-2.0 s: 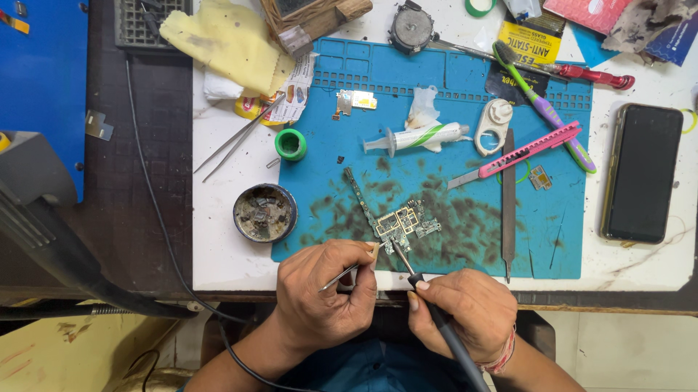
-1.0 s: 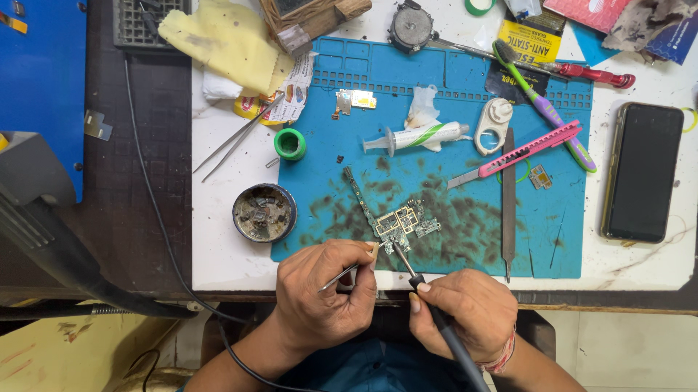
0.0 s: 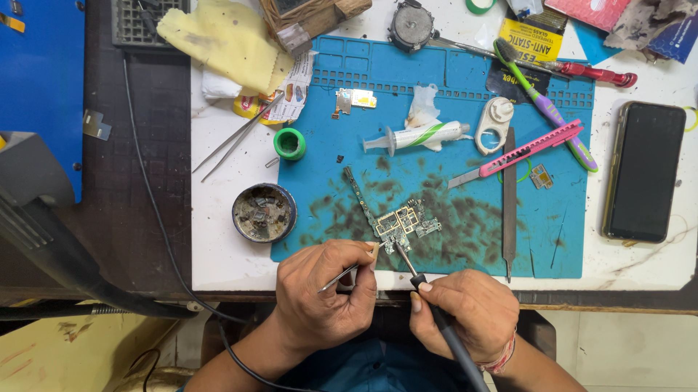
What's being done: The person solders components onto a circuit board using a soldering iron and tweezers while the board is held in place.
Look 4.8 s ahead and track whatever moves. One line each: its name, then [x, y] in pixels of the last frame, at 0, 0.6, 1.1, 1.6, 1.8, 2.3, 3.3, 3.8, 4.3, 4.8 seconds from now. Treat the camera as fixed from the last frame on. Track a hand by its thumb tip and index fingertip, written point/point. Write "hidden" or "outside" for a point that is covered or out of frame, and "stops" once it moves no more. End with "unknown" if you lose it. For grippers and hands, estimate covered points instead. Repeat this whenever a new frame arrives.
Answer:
soldering iron with dark handle: [438, 315] [437, 315] [436, 315] [436, 315] [436, 315] [435, 315] [435, 315] [435, 315] [437, 319] [450, 267]
right hand: [416, 292]/[426, 286] [415, 292]/[425, 286] [414, 293]/[424, 285] [414, 293]/[424, 286] [414, 292]/[424, 285] [413, 293]/[423, 285] [412, 295]/[422, 286] [413, 294]/[423, 286] [418, 297]/[428, 290] [432, 251]/[423, 208]

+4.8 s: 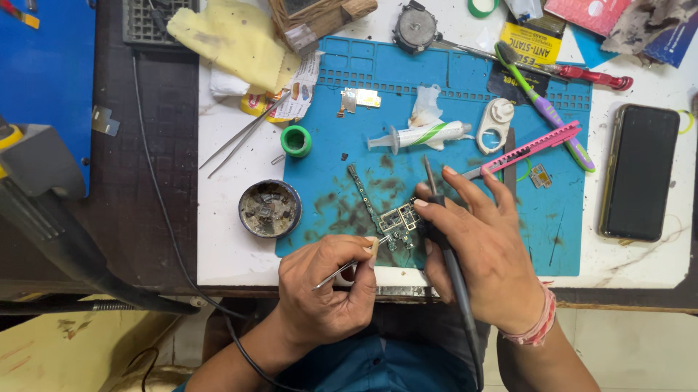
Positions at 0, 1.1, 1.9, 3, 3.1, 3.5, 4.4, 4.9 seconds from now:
soldering iron with dark handle: [452, 261] [446, 300] [443, 298] stops
right hand: [434, 246]/[426, 203] [418, 278]/[430, 268] [414, 278]/[424, 266] [413, 278]/[423, 269] [413, 279]/[424, 268] [414, 279]/[425, 269] [413, 280]/[423, 269] [410, 277]/[419, 265]

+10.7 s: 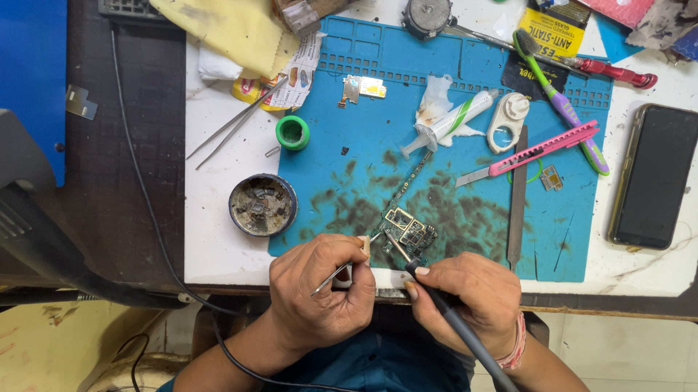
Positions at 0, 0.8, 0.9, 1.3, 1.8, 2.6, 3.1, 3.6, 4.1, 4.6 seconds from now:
soldering iron with dark handle: [443, 305] [471, 285] [473, 286] [476, 295] [461, 286] [451, 317] stops
metal tweezers: [345, 266] [343, 268] [352, 275] [365, 278] [356, 273] [369, 280] stops
phone circuit board: [405, 228] [405, 225] [406, 225] [412, 224] [405, 215] stops
left hand: [363, 259]/[358, 252] [364, 263]/[360, 256] [370, 266]/[367, 260] [381, 267]/[378, 259] [375, 269]/[368, 260] [385, 270]/[387, 261] [386, 269]/[386, 258] [387, 267]/[385, 258] [382, 267]/[380, 259] [381, 267]/[378, 259]
right hand: [411, 283]/[423, 271] [437, 247]/[461, 218] [440, 251]/[466, 219] [448, 270]/[457, 241] [435, 261]/[451, 227] [434, 294]/[445, 290] stops

